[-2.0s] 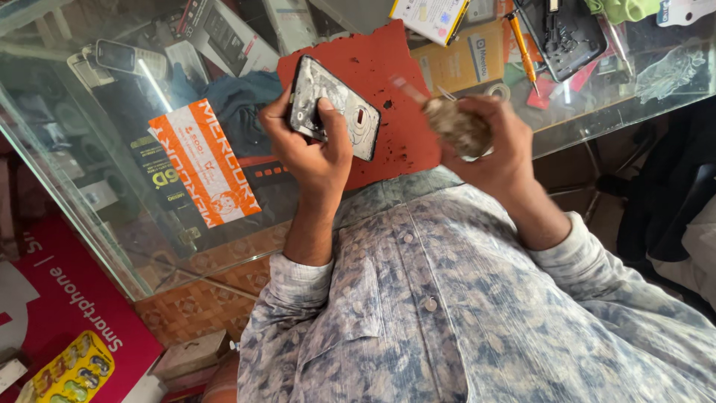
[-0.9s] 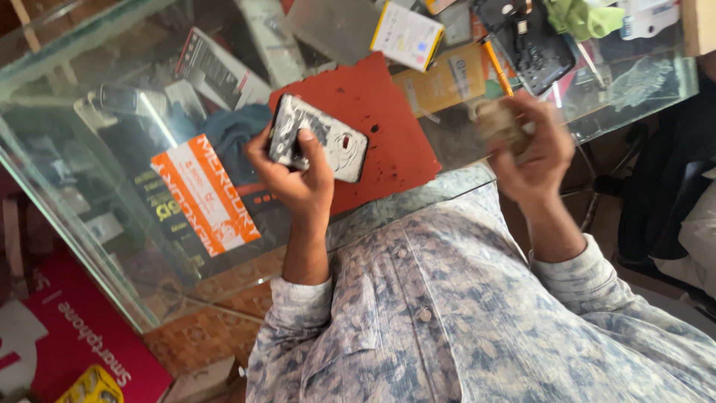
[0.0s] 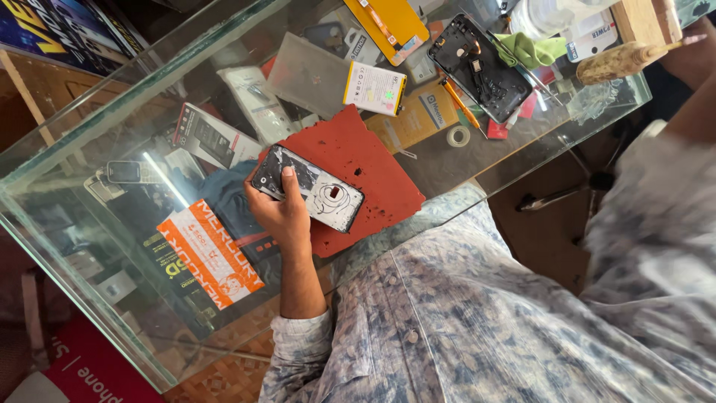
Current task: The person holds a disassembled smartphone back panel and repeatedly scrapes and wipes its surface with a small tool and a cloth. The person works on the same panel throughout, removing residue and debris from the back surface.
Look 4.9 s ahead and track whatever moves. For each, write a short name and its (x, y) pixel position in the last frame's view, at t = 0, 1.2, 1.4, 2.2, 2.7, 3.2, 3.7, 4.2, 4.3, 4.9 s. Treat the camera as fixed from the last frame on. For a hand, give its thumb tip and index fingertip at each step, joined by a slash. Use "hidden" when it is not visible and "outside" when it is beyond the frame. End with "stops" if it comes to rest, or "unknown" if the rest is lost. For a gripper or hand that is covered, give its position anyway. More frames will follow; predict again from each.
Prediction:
disassembled smartphone panel: (308, 188) (306, 190) (305, 192) (286, 185) (288, 184) (284, 183) (285, 184) stops
blue-handled brush tool: hidden hidden hidden (346, 199) (354, 209) (333, 193) (358, 211) (346, 201) (331, 195) (334, 200)
left hand: (286, 168)/(270, 164) (285, 170)/(270, 167) (284, 170)/(265, 167) (256, 163)/(233, 160) (255, 161)/(234, 156) (256, 160)/(233, 152) (254, 159)/(233, 152) (256, 161)/(232, 153) (256, 159)/(232, 150) (257, 157)/(228, 145)

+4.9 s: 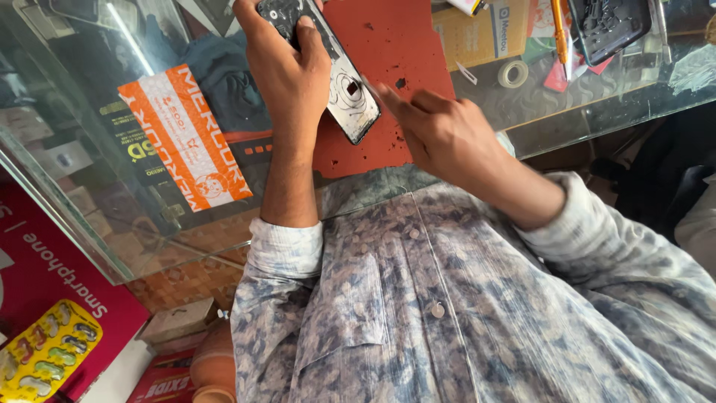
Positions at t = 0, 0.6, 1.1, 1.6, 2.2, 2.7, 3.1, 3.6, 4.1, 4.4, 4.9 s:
disassembled smartphone panel: (332, 69) (321, 67) (322, 103) (330, 112) (328, 112) (328, 110) (325, 105) (326, 110) (327, 110) (330, 113) (339, 128)
blue-handled brush tool: (389, 103) (410, 126) (414, 160) (518, 41) (519, 45) (514, 40) (508, 53) stops
small metal scraper blade: (467, 74) (467, 74) (467, 74) (467, 74) (467, 74) (462, 58) (390, 79) hidden hidden hidden hidden
left hand: (298, 18)/outside (294, 30)/(265, 6) (303, 91)/(272, 85) (310, 100)/(281, 106) (308, 104)/(282, 106) (310, 104)/(282, 105) (303, 98)/(276, 97) (309, 101)/(279, 103) (307, 101)/(277, 102) (314, 103)/(283, 108) (331, 128)/(301, 141)
right hand: (408, 124)/(384, 88) (425, 144)/(400, 109) (430, 170)/(405, 146) (495, 74)/(499, 50) (475, 64)/(494, 56) (468, 64)/(472, 51) (404, 88)/(405, 82) (386, 85)/(390, 80) (391, 91)/(392, 80) (390, 92)/(388, 79) (396, 117)/(399, 109)

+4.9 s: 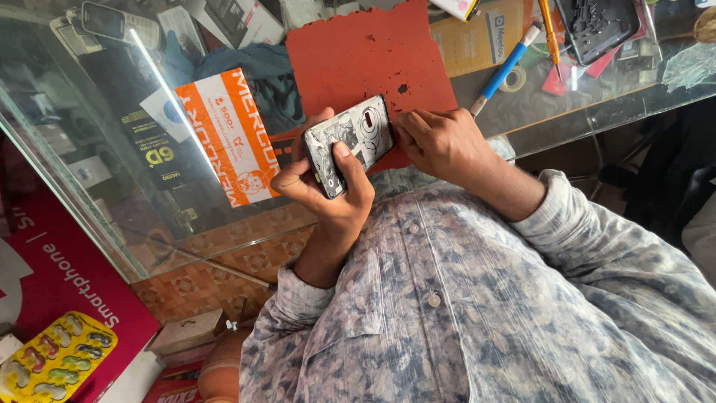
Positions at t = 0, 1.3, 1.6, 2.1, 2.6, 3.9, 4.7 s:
left hand: (340, 144)/(313, 157) (345, 143)/(318, 153) (348, 142)/(322, 153) (347, 140)/(322, 152) (348, 141)/(321, 153) (351, 139)/(326, 151) (353, 137)/(325, 149)

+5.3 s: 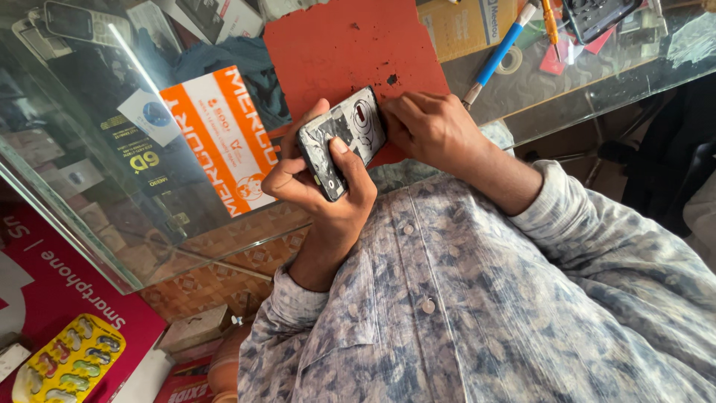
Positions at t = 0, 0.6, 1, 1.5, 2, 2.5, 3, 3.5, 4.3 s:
disassembled smartphone panel: (341, 140) (342, 140) (341, 140) (342, 139) (341, 138) (341, 142) (340, 139) (341, 138) (327, 119)
left hand: (338, 138)/(309, 153) (334, 137)/(308, 152) (336, 138)/(307, 152) (337, 137)/(308, 152) (338, 136)/(309, 150) (339, 137)/(310, 153) (337, 136)/(307, 150) (334, 134)/(305, 147) (308, 105)/(275, 110)
right hand: (390, 123)/(389, 110) (393, 123)/(394, 115) (395, 128)/(394, 120) (396, 129)/(394, 120) (390, 123)/(393, 113) (387, 121)/(388, 107) (388, 120)/(390, 109) (385, 103)/(386, 91) (385, 102)/(380, 86)

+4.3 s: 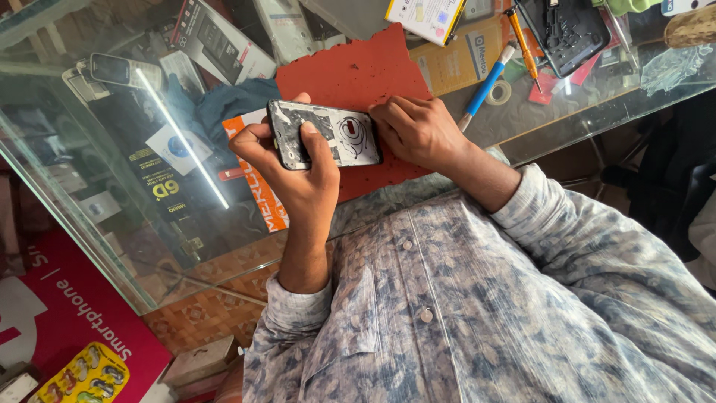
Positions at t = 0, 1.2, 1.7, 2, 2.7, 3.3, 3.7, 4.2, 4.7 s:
disassembled smartphone panel: (326, 135) (323, 126) (322, 124) (323, 127) (322, 125) (340, 158) (338, 154) (336, 152) (340, 128)
left hand: (309, 124)/(280, 128) (305, 113)/(275, 114) (305, 112)/(276, 111) (303, 113)/(273, 112) (302, 115)/(274, 115) (332, 153)/(304, 167) (332, 151)/(305, 164) (328, 148)/(301, 158) (316, 114)/(290, 110)
right hand: (380, 123)/(375, 108) (377, 122)/(375, 110) (379, 126)/(373, 109) (383, 124)/(376, 110) (381, 130)/(378, 113) (386, 135)/(384, 125) (381, 121)/(380, 112) (382, 124)/(384, 115) (453, 87)/(445, 66)

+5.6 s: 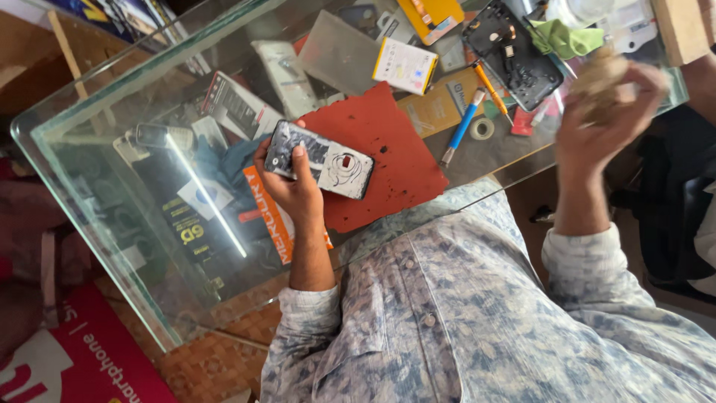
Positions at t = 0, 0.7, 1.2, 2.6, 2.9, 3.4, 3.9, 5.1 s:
disassembled smartphone panel: (320, 160) (314, 154) (316, 156) (320, 165) (319, 164) (310, 158) (304, 143) (320, 168)
grimy squeeze bottle with nozzle: (600, 85) (419, 172) (417, 174) (649, 41) (630, 52) stops
blue-handled brush tool: (463, 125) (463, 125) (463, 125) (463, 125) (463, 125) (450, 121) (381, 137) (393, 166)
left hand: (298, 147)/(275, 135) (299, 148)/(266, 130) (302, 147)/(269, 129) (304, 162)/(269, 161) (306, 165)/(265, 144) (291, 152)/(257, 127) (278, 133)/(254, 103) (304, 167)/(274, 147)
right hand: (581, 89)/(614, 71) (419, 184)/(417, 152) (419, 185)/(416, 154) (628, 61)/(684, 29) (504, 96)/(522, 108) (439, 124)/(453, 116) (375, 146)/(365, 138) (390, 170)/(371, 151)

